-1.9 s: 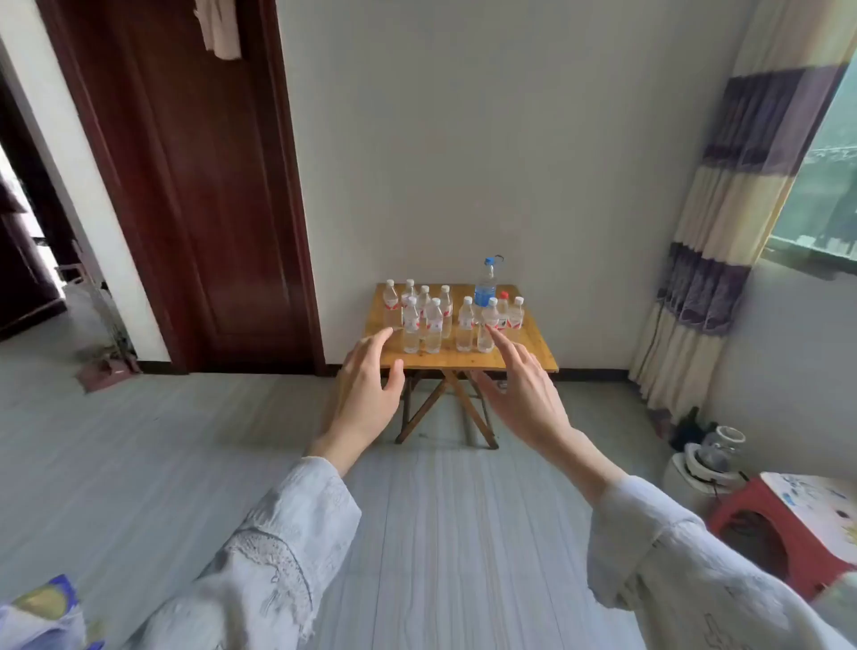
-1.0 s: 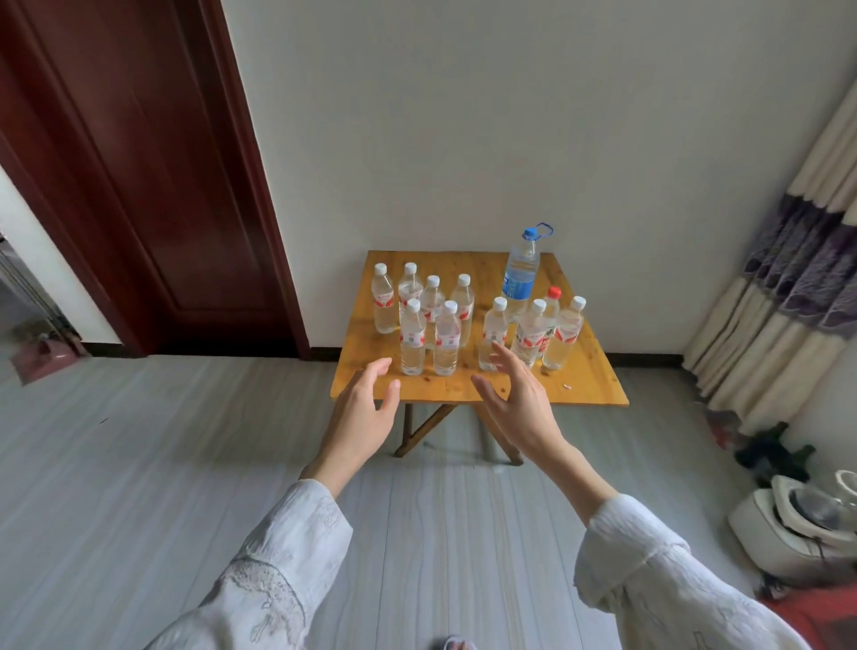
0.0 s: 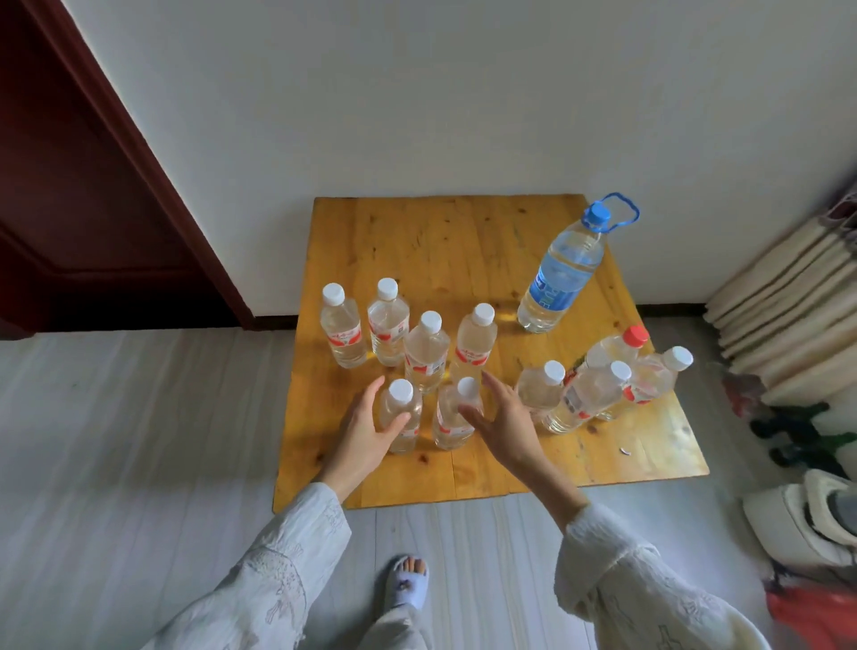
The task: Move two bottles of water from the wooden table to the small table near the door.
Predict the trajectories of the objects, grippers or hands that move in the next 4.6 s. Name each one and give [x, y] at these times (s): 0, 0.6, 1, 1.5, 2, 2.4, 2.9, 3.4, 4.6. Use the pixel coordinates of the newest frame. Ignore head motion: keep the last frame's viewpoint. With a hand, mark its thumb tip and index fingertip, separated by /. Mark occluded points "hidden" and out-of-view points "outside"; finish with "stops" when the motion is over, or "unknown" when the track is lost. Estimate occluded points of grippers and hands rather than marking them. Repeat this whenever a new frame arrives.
small white-capped water bottle: [400, 414] [417, 413] [530, 474] outside hidden hidden hidden hidden hidden
small white-capped water bottle: [457, 413] [463, 420] [594, 523] outside hidden hidden hidden hidden hidden
left hand: [406, 412]/[385, 373] [430, 404]/[429, 380] [573, 471]/[574, 447] outside unknown
right hand: [459, 403]/[484, 367] [471, 405]/[487, 384] [626, 518]/[646, 503] outside unknown

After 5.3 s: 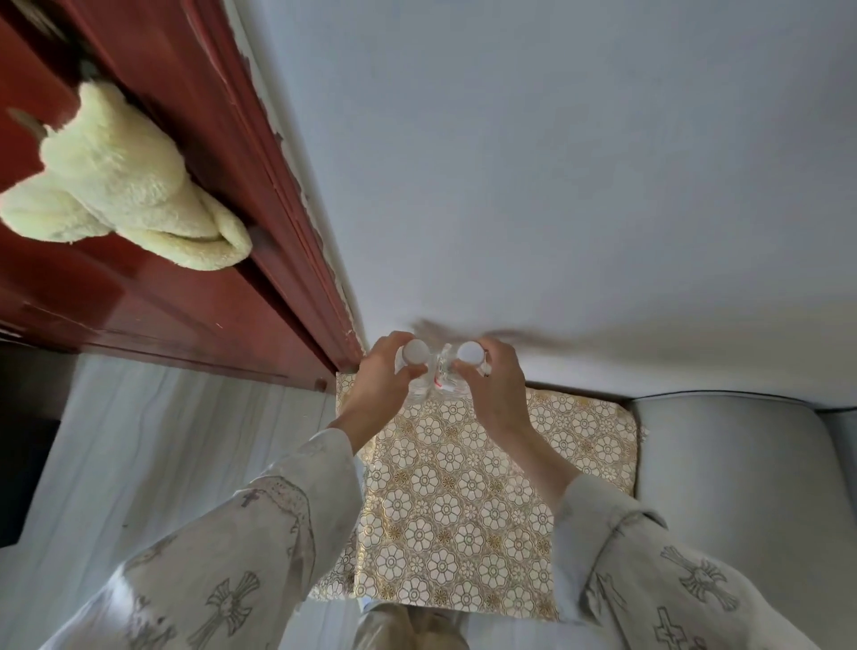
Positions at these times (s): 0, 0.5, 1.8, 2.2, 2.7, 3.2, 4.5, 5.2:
left hand: [423, 365]/[419, 342] [427, 363]/[410, 321] unknown
right hand: [451, 358]/[465, 344] [450, 366]/[477, 331] unknown

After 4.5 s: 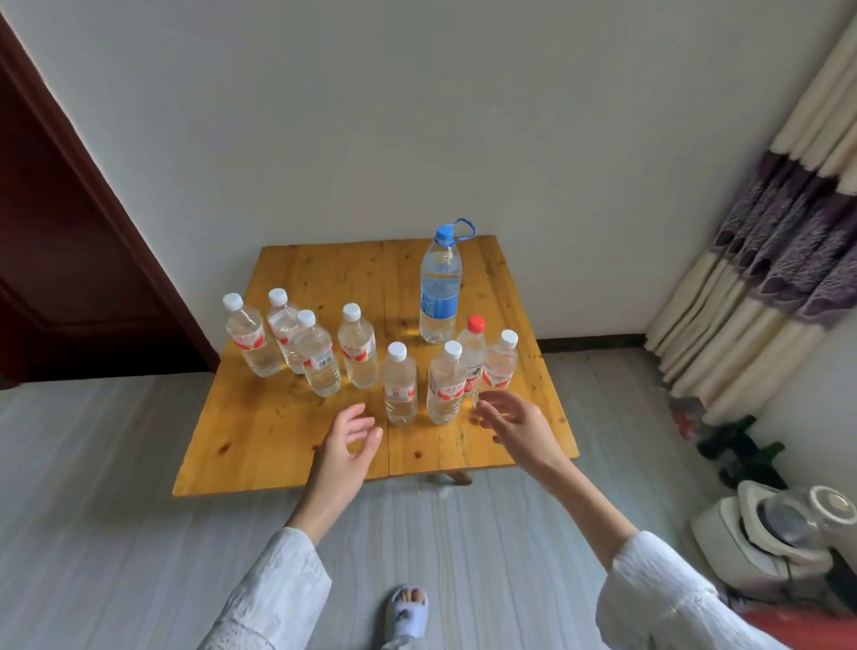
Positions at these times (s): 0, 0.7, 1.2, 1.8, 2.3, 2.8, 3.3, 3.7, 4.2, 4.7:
small white-capped water bottle: [399, 385] [399, 378] [425, 377] outside hidden hidden hidden hidden hidden hidden
small white-capped water bottle: [446, 383] [443, 379] [473, 388] outside hidden hidden hidden hidden hidden hidden
left hand: [379, 428]/[369, 402] [405, 362]/[401, 342] [440, 345]/[441, 334] outside/[743, 619] unknown
right hand: [477, 399]/[474, 394] [443, 354]/[455, 341] [479, 352]/[491, 346] outside unknown

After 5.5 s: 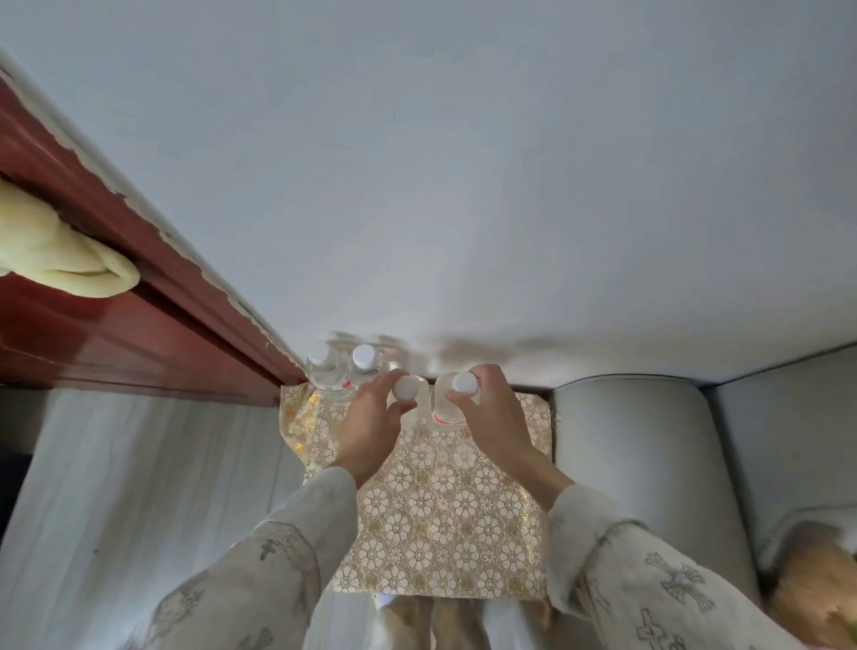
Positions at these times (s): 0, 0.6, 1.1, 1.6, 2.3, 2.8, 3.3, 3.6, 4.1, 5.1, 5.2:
small white-capped water bottle: [408, 401] [413, 372] stops
small white-capped water bottle: [454, 399] [449, 374] stops
left hand: [410, 398]/[406, 370] [414, 363]/[410, 340] [401, 415]/[380, 386] outside unknown
right hand: [448, 388]/[465, 381] [443, 361]/[456, 351] [428, 395]/[435, 378] outside unknown

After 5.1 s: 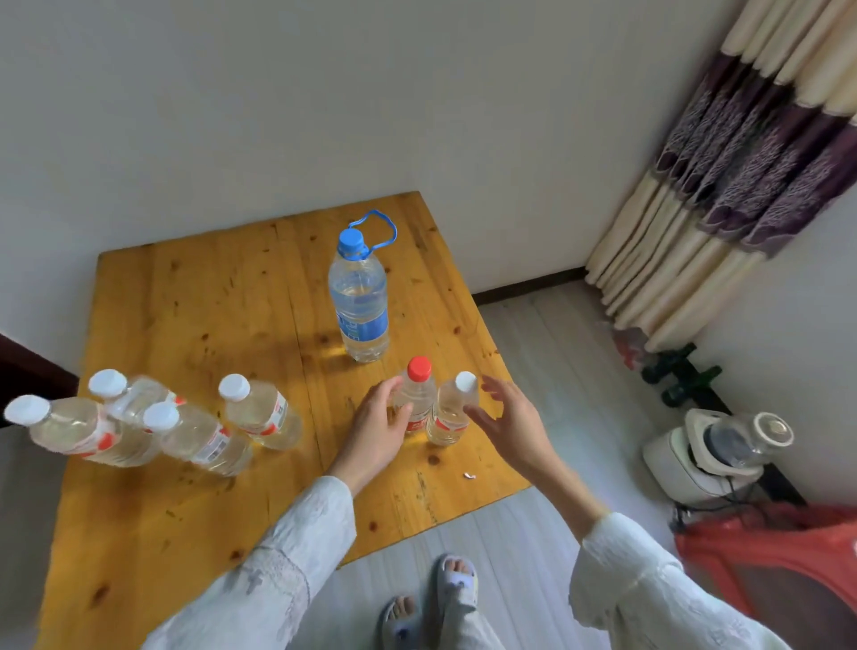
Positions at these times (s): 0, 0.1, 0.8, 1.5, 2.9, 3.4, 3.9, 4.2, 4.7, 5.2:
red-capped water bottle: [415, 395] [415, 395] [464, 400] outside hidden hidden hidden hidden hidden hidden
small white-capped water bottle: [453, 409] [453, 409] [518, 432] outside hidden hidden hidden hidden hidden hidden
left hand: [410, 401]/[405, 372] [421, 383]/[407, 349] [483, 379]/[477, 353] outside unknown
right hand: [463, 403]/[481, 373] [456, 395]/[473, 364] [530, 402]/[538, 397] outside unknown

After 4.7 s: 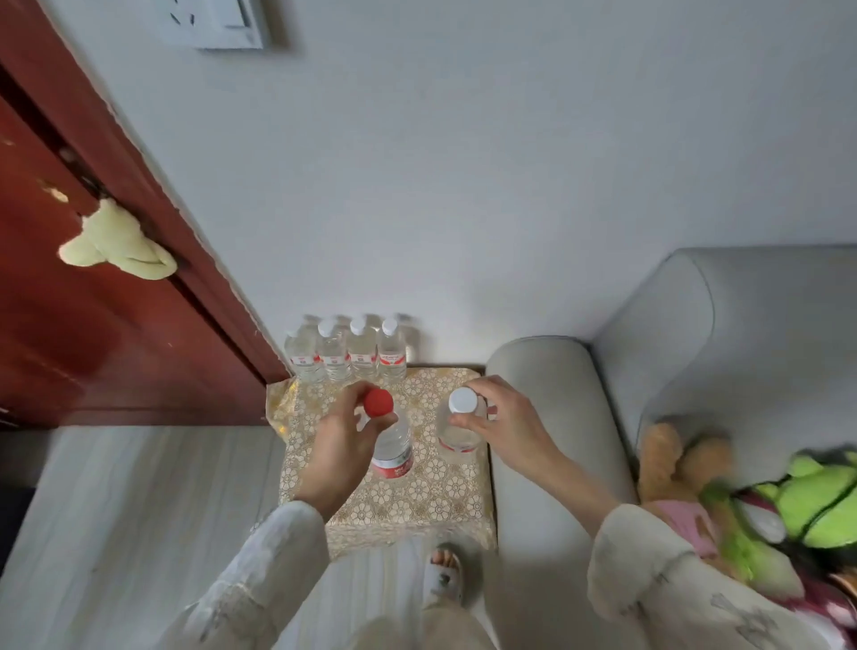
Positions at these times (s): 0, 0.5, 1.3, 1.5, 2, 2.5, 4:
red-capped water bottle: [387, 434] [424, 363] [424, 344] [424, 342] [428, 345] [428, 345] hidden
small white-capped water bottle: [461, 423] [466, 359] [451, 339] [451, 338] [457, 340] [457, 340] hidden
left hand: [395, 414]/[386, 392] [433, 346]/[425, 330] [429, 329]/[423, 317] [428, 326]/[420, 312] [367, 355]/[362, 346] outside unknown
right hand: [445, 417]/[454, 393] [459, 351]/[464, 338] [444, 333]/[448, 321] [442, 333]/[458, 317] [418, 337]/[418, 332] [119, 573]/[106, 567] unknown

